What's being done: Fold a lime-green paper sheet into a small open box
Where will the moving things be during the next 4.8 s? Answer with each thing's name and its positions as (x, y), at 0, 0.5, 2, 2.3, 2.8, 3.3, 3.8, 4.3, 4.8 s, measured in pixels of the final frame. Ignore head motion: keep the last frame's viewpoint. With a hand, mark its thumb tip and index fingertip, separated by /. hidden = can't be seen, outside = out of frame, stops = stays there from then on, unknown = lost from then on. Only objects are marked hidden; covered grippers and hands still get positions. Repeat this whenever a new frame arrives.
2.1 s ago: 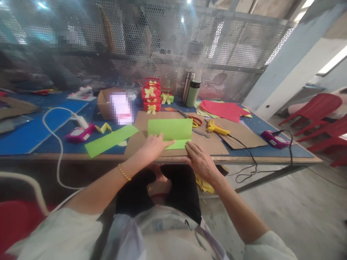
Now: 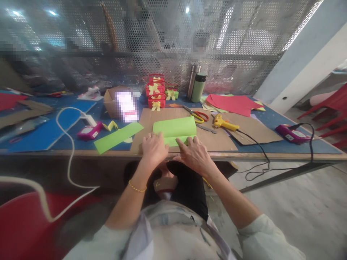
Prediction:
left hand: (166, 144)/(160, 136) (153, 145)/(153, 131) (179, 162)/(176, 143) (177, 162)/(177, 143) (176, 160)/(178, 142) (175, 159)/(177, 142) stops
right hand: (174, 158)/(178, 139) (174, 159)/(178, 139) (191, 153)/(189, 143) (200, 146)/(197, 146) (185, 145)/(195, 149) (184, 146)/(194, 149) (196, 147)/(203, 150) (205, 144)/(211, 149) (187, 147)/(195, 149)

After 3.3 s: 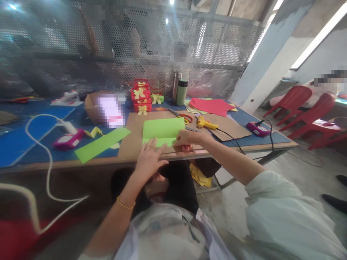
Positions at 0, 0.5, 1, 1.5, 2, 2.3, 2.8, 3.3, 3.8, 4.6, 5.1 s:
left hand: (165, 161)/(166, 144) (165, 161)/(165, 144) (165, 161)/(165, 144) (166, 159)/(165, 145) (172, 145)/(165, 147) (169, 146)/(164, 149) (158, 147)/(153, 150) (147, 148)/(142, 150) (139, 143)/(138, 147) (151, 153)/(150, 154) (149, 154)/(148, 155)
right hand: (173, 147)/(181, 149) (183, 147)/(190, 150) (191, 144)/(196, 148) (175, 149)/(183, 149) (177, 147)/(182, 149) (177, 147)/(182, 150) (177, 147)/(184, 149) stops

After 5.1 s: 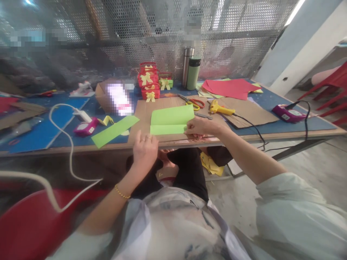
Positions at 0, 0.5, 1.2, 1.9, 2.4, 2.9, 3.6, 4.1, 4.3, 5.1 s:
lime-green paper sheet: (172, 121) (170, 122) (172, 119) (170, 131) (165, 129) stops
left hand: (156, 141)/(155, 142) (185, 147)/(181, 132) (187, 144)/(179, 129) (147, 135)/(156, 136) (148, 139)/(153, 140) (154, 132)/(154, 129) (146, 136)/(156, 133) (148, 137)/(158, 134) (146, 136)/(156, 130) (143, 138)/(144, 127)
right hand: (187, 134)/(194, 137) (188, 127)/(192, 130) (187, 123)/(199, 106) (194, 135)/(184, 128) (187, 135)/(182, 135) (183, 125)/(188, 132) (189, 132)/(179, 130) (176, 136)/(165, 130) (170, 145)/(162, 134) (169, 144)/(163, 135)

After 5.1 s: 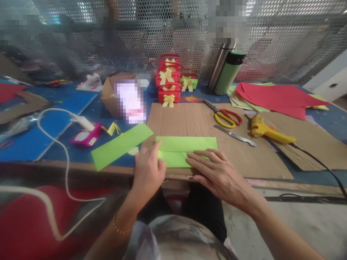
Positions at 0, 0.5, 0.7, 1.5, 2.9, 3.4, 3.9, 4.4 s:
left hand: (157, 158)/(159, 142) (155, 156)/(158, 141) (154, 157)/(158, 142) (156, 157)/(167, 147) (155, 155)/(164, 146) (153, 157)/(152, 136) (152, 158)/(149, 139) (155, 155)/(164, 144)
right hand: (193, 176)/(184, 161) (192, 176)/(184, 162) (192, 175)/(185, 163) (198, 181)/(190, 163) stops

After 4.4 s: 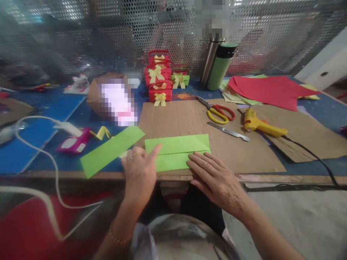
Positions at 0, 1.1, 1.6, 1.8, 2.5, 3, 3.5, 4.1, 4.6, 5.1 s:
left hand: (147, 158)/(157, 146) (167, 174)/(183, 158) (165, 181)/(170, 162) (162, 182)/(163, 162) (164, 179)/(175, 161) stops
right hand: (192, 180)/(185, 163) (190, 174)/(183, 161) (190, 173)/(183, 160) (191, 173)/(183, 160) (206, 173)/(199, 159) (205, 173)/(200, 158) (204, 171)/(198, 157) (204, 172)/(199, 158) (205, 173)/(199, 159) (227, 165)/(213, 158)

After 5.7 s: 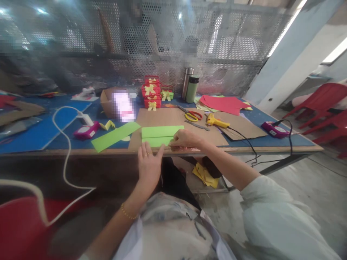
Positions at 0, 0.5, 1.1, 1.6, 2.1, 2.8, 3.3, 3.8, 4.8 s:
left hand: (155, 157)/(163, 145) (155, 157)/(163, 145) (154, 157)/(163, 145) (154, 159)/(161, 146) (171, 143)/(167, 145) (164, 145)/(164, 149) (154, 146)/(153, 150) (143, 148)/(142, 150) (140, 147)/(140, 149)
right hand: (171, 145)/(180, 148) (182, 146)/(189, 148) (191, 145)/(197, 147) (175, 146)/(182, 146) (177, 146)/(182, 147) stops

